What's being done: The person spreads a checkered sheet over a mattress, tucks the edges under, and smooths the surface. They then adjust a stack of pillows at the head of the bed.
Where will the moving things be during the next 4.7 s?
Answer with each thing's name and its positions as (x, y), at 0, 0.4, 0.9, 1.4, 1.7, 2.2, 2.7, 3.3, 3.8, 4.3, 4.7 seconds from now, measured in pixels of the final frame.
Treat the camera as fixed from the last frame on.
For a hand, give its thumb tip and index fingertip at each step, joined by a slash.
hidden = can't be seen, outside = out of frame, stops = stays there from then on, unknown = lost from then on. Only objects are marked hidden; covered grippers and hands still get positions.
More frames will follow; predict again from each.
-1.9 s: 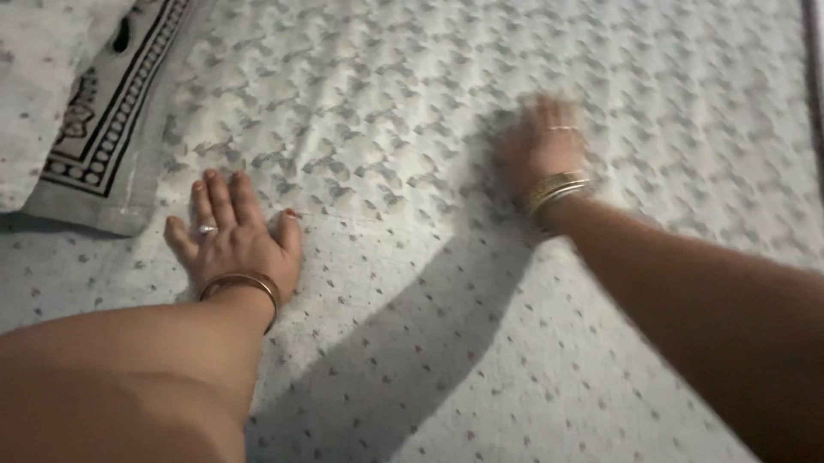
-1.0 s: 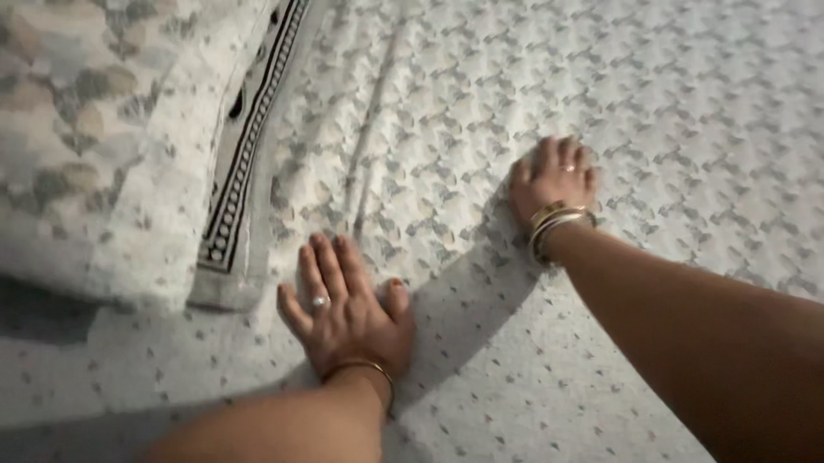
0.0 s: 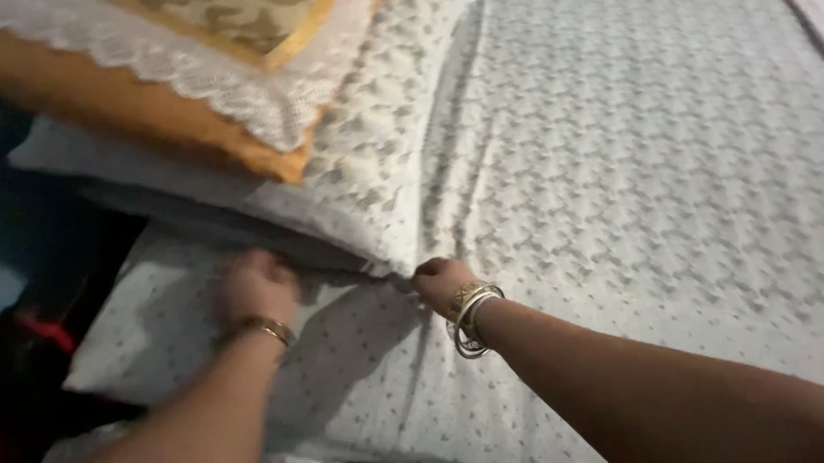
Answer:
white patterned bed sheet: (579, 219) (552, 233) (527, 247) (518, 233) (554, 247) (524, 238) (508, 246) (495, 266) (498, 216) (473, 190) (475, 217)
stack of pillows with orange lace-trimmed cushion: (245, 116) (245, 116) (245, 116) (224, 123) (239, 110) (260, 105) (198, 130) (104, 108) stops
left hand: (285, 271)/(274, 266) (111, 237)/(85, 237) (69, 210)/(48, 213) (112, 225)/(108, 213) (127, 202)/(133, 186) (74, 186)/(78, 196) (60, 281)/(52, 264) (11, 299)/(46, 287) (15, 366)/(10, 328) outside/(18, 350) outside/(19, 306)
right hand: (415, 279)/(418, 279) (319, 301)/(338, 265) (230, 368)/(243, 273) (312, 249)/(314, 255) (381, 236)/(370, 237) (386, 221)/(373, 214) (327, 255)/(347, 256) (275, 371)/(277, 342) (293, 444)/(296, 385) (344, 427)/(325, 380) (329, 385)/(333, 363)

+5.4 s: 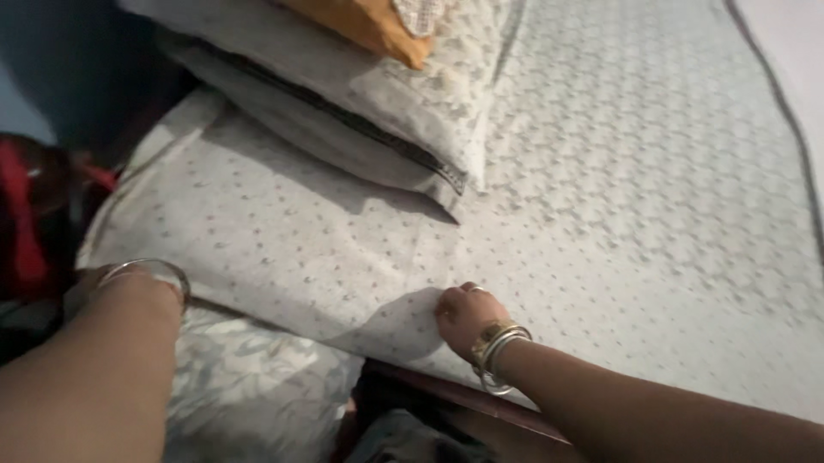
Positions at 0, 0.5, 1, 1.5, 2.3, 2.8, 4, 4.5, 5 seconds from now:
white patterned bed sheet: (566, 206) (584, 207) (583, 214) (577, 219) (573, 214) (573, 214) (523, 209) (531, 226) (513, 218)
left hand: (104, 226)/(116, 229) (174, 215)/(185, 227) (165, 179)/(167, 208) (164, 194)/(177, 219) (315, 243)/(324, 261) (285, 203)/(256, 228) (254, 210)/(207, 163) (271, 213)/(216, 152) (277, 198)/(209, 142)
right hand: (441, 315)/(438, 311) (453, 333)/(450, 325) (455, 341)/(450, 327) (454, 346)/(451, 330) (532, 362)/(512, 396) (505, 345)/(490, 391) (472, 298)/(522, 272) (369, 252)/(412, 203) (360, 256)/(384, 210)

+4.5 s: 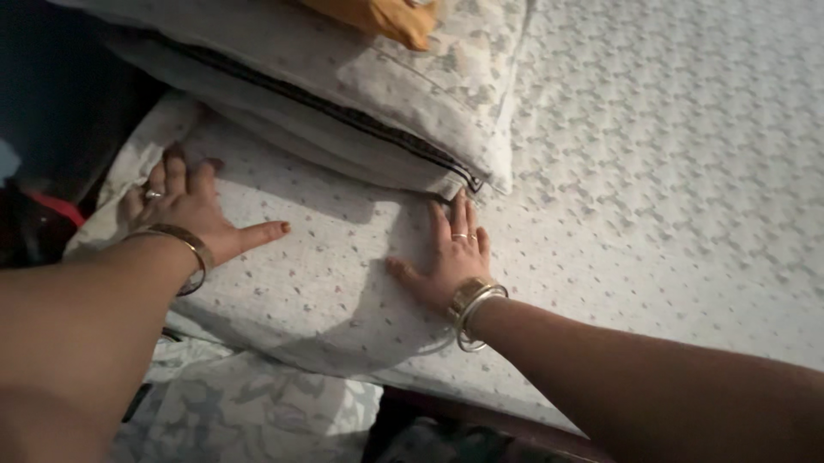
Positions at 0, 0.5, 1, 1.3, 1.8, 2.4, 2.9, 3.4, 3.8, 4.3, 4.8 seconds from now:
white patterned bed sheet: (592, 219) (578, 215) (569, 219) (591, 222) (600, 215) (599, 201) (584, 202) (671, 139) stops
stack of pillows with orange lace-trimmed cushion: (322, 77) (322, 77) (322, 77) (322, 77) (322, 77) (322, 77) (322, 77) (360, 64) (427, 63) outside (436, 61)
left hand: (279, 235)/(203, 166) (284, 215)/(193, 154) (257, 181)/(181, 143) (254, 166)/(191, 160) (248, 176)/(191, 144) (231, 166)/(175, 142) (346, 209)/(297, 166) (348, 222)/(340, 216) (338, 197)/(367, 190) (271, 164)/(266, 164) (261, 131)/(238, 110)
right hand: (400, 269)/(443, 203) (389, 274)/(411, 216) (387, 267)/(406, 213) (394, 268)/(414, 213) (399, 272)/(420, 219) (406, 260)/(420, 208) (516, 273)/(539, 227) (592, 283)/(575, 287) (613, 223)/(554, 274) (610, 152)/(595, 151) (595, 170)/(576, 179)

